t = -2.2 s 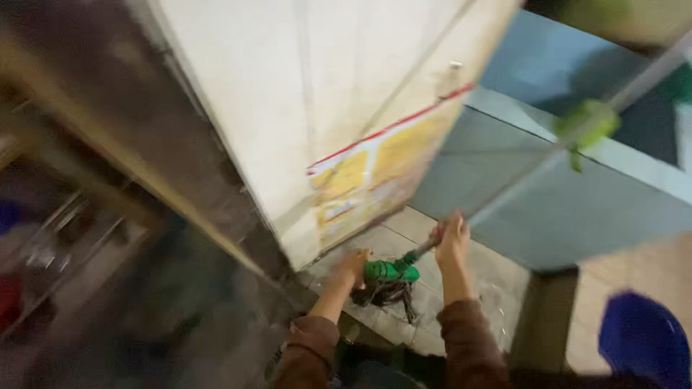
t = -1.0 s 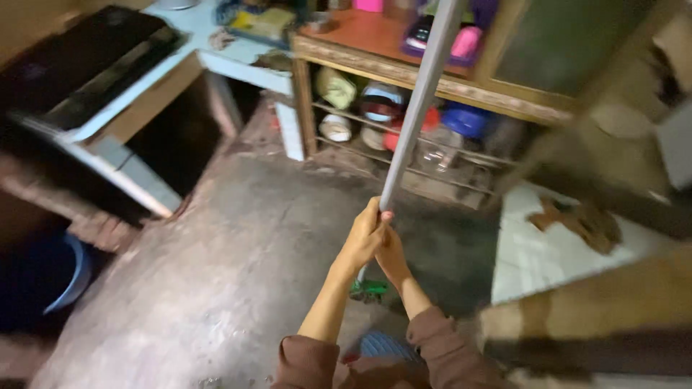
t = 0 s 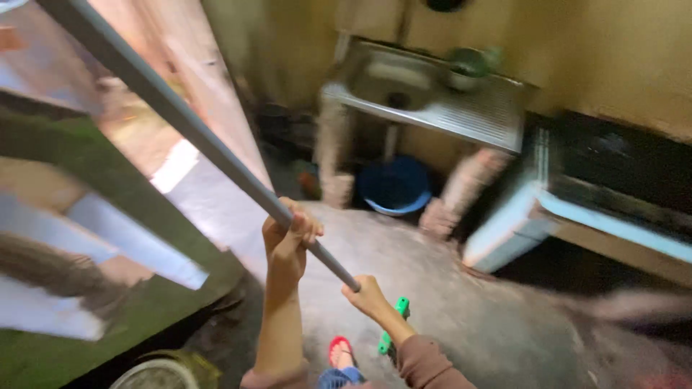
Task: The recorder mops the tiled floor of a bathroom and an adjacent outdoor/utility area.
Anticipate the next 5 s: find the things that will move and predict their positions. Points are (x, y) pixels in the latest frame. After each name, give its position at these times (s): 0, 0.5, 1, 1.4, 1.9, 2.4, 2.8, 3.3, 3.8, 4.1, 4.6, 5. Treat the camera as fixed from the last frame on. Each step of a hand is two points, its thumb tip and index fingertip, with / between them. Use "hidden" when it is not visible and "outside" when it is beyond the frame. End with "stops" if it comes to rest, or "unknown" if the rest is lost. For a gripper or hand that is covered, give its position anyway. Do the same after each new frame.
string mop with green clamp and gray handle: (348, 280) (228, 155) (116, 84) (51, 49) (1, 24) outside outside outside outside outside outside outside
left hand: (296, 215)/(300, 217) (177, 87)/(181, 94) (44, 21)/(52, 31) outside outside outside outside outside outside outside outside outside
right hand: (343, 284)/(353, 291) (234, 187)/(242, 186) (125, 120)/(134, 122) (72, 84)/(82, 86) (25, 60)/(36, 62) outside outside outside outside outside outside outside

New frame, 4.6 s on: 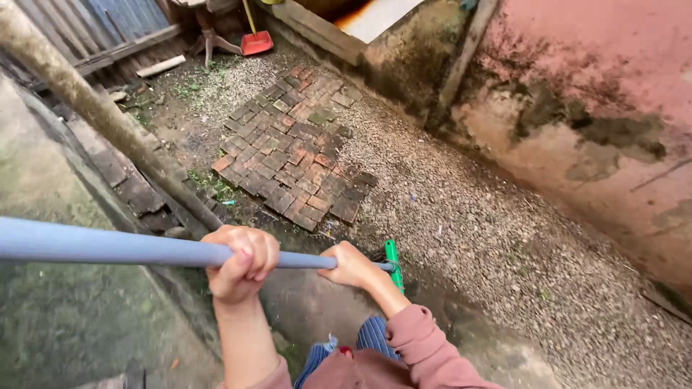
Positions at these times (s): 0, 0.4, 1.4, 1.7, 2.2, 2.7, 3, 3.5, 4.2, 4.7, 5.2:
string mop with green clamp and gray handle: (324, 263) (303, 126) outside outside outside outside outside outside outside outside outside
left hand: (243, 251)/(244, 270) (239, 73)/(242, 97) outside outside outside outside outside outside outside outside outside
right hand: (320, 276)/(327, 274) (302, 156)/(307, 157) outside outside outside outside outside outside outside outside outside

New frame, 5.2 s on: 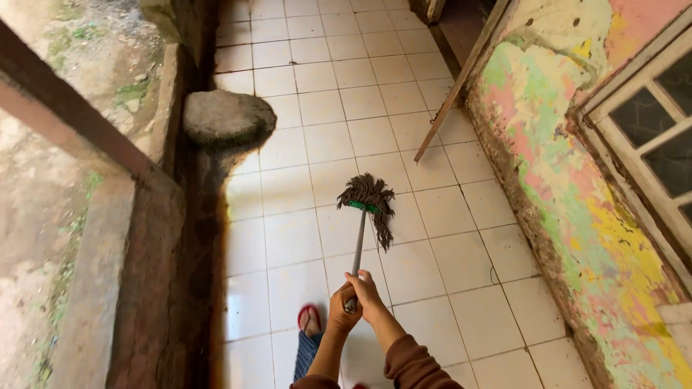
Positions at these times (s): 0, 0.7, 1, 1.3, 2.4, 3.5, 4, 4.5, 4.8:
string mop with green clamp and gray handle: (356, 265) (373, 116) (384, 60) (392, 34) outside outside outside outside outside
left hand: (363, 295)/(362, 290) (379, 137)/(376, 134) (383, 83)/(382, 86) (392, 57)/(390, 61) outside outside outside outside outside
right hand: (347, 271)/(354, 274) (372, 108)/(370, 114) (380, 50)/(379, 57) (388, 19)/(388, 26) outside outside outside outside outside

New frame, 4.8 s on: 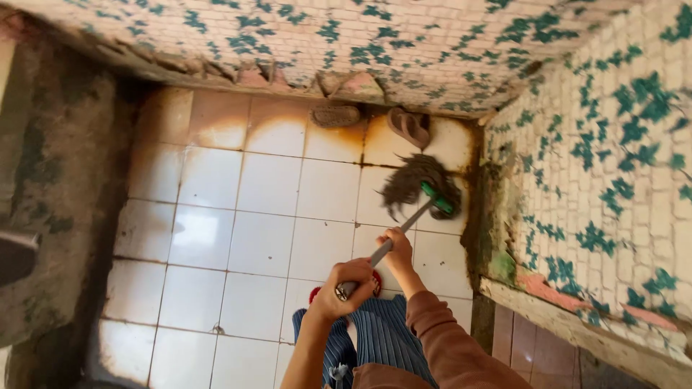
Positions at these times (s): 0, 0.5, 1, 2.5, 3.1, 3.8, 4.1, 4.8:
string mop with green clamp and gray handle: (391, 242) (249, 206) (138, 146) (275, 232) (191, 265) (97, 287) (271, 304) (157, 353)
left hand: (371, 284)/(363, 286) (263, 243)/(254, 250) (84, 166)/(71, 171) (226, 266)/(219, 267) (130, 327)/(117, 331) (2, 367)/outside (214, 374)/(207, 368) outside
right hand: (376, 237)/(382, 241) (254, 212)/(263, 211) (159, 155)/(172, 158) (283, 230)/(288, 231) (220, 256)/(227, 255) (120, 283)/(128, 284) (284, 289)/(288, 292) (188, 329)/(197, 327)

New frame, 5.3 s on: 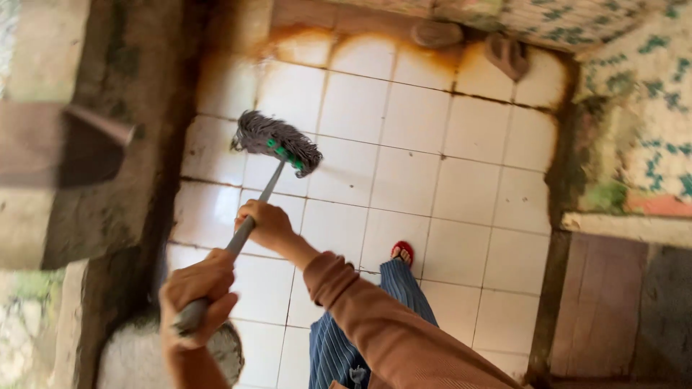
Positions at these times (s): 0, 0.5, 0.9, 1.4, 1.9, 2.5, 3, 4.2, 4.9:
string mop with green clamp and gray handle: (250, 223) (491, 207) (589, 180) (599, 204) (613, 282) (589, 327) (511, 353) (152, 380) (115, 167)
left hand: (236, 297)/(213, 299) (503, 265)/(491, 256) (605, 225)/(598, 222) (628, 255)/(616, 250) (671, 360)/(655, 354) outside outside outside (86, 212)/(72, 226)
right hand: (236, 225)/(244, 225) (457, 195)/(464, 202) (533, 194)/(571, 183) (554, 194)/(554, 199) (563, 253)/(560, 265) (548, 291)/(554, 299) (463, 313)/(465, 314) (183, 364)/(186, 356) (161, 166)/(161, 159)

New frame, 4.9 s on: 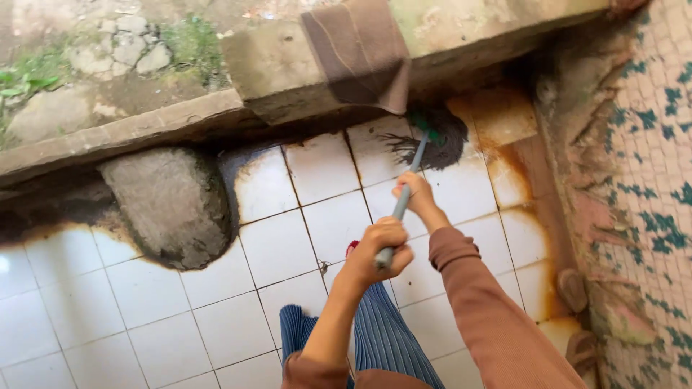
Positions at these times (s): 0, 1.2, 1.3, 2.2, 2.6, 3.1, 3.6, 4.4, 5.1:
string mop with green clamp and gray handle: (405, 191) (350, 199) (317, 206) (410, 226) (237, 282) (203, 329) (381, 370) outside outside
left hand: (402, 251)/(388, 250) (337, 256)/(326, 269) (309, 264)/(296, 283) (387, 284)/(375, 282) outside outside outside outside outside
right hand: (395, 187)/(401, 185) (345, 201)/(351, 199) (314, 208)/(322, 204) (403, 220)/(412, 221) (245, 270)/(255, 269) (210, 307)/(217, 308) (372, 342)/(387, 340) outside outside

